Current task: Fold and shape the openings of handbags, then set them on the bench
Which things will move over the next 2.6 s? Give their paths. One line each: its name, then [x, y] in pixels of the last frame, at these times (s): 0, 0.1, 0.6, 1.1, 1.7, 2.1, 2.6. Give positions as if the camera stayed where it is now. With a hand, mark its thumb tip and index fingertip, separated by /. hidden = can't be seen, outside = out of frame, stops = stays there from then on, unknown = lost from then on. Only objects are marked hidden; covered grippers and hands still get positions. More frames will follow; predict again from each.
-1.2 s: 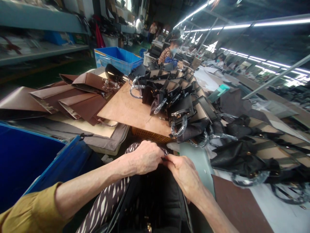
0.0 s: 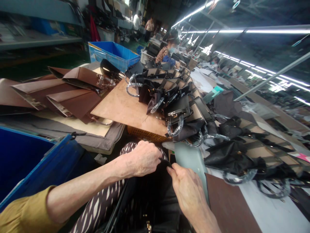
black handbag with plastic-wrapped handles: [148, 199] [148, 198] [153, 193] [144, 192] [143, 196] [133, 200] [132, 209]
left hand: [157, 161]/[153, 165] [158, 161]/[154, 163] [161, 162]/[162, 160] [138, 181]/[147, 153] [135, 160]/[137, 164] [134, 158]/[135, 159] [113, 202]/[105, 201]
right hand: [172, 168]/[171, 175] [172, 167]/[171, 175] [167, 160]/[170, 172] [165, 167]/[165, 169] [145, 159]/[142, 160] [140, 155]/[140, 157] [122, 179]/[115, 167]

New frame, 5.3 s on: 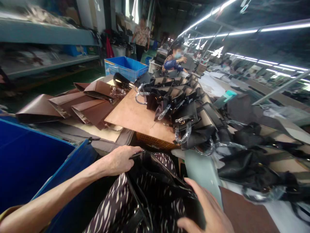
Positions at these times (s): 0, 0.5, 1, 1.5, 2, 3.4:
black handbag with plastic-wrapped handles: [160, 194] [161, 192] [162, 187] [163, 184] [162, 182] [159, 180]
left hand: [130, 162]/[145, 157] [143, 168]/[159, 158] [151, 165]/[147, 168] [150, 155]/[148, 156] [152, 151]/[163, 149] [153, 149]/[156, 155]
right hand: [189, 208]/[192, 182] [179, 178]/[176, 176] [181, 176]/[179, 168] [182, 168]/[178, 168] [181, 165]/[177, 162] [182, 166]/[176, 166]

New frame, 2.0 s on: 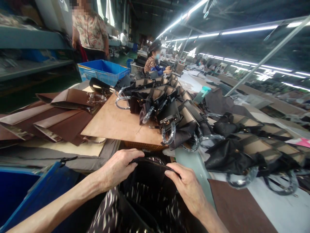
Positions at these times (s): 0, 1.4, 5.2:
black handbag with plastic-wrapped handles: [148, 197] [145, 196] [122, 221]
left hand: [134, 163]/[147, 157] [135, 161]/[140, 166] [95, 222]/[104, 199]
right hand: [167, 171]/[163, 168] [167, 172]/[163, 174] [152, 178]/[151, 177]

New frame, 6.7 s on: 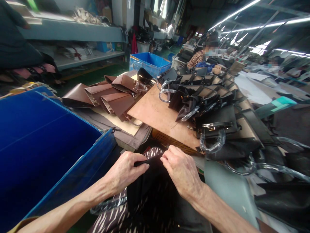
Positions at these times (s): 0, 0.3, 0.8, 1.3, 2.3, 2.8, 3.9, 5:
black handbag with plastic-wrapped handles: [157, 196] [158, 196] [158, 195] [160, 197] [164, 192] [163, 190] [163, 193] [161, 190]
left hand: [147, 164]/[147, 173] [147, 164]/[142, 174] [147, 164]/[143, 174] [147, 167]/[145, 174] [169, 160]/[170, 158] [169, 157]/[169, 160] [170, 159]/[168, 163] [165, 154]/[165, 157]
right hand: [164, 158]/[165, 162] [164, 156]/[165, 161] [165, 156]/[166, 161] [162, 157]/[162, 157] [185, 165]/[181, 164] [184, 162]/[182, 167] [177, 160]/[177, 163] [176, 158]/[173, 159]

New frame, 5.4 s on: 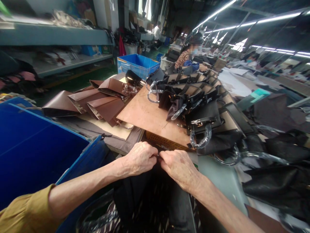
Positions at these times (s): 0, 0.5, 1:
left hand: [152, 158]/[153, 163] [138, 168]/[137, 165] [135, 172]/[135, 176]
right hand: [163, 159]/[163, 162] [156, 164]/[161, 161] [143, 164]/[140, 163]

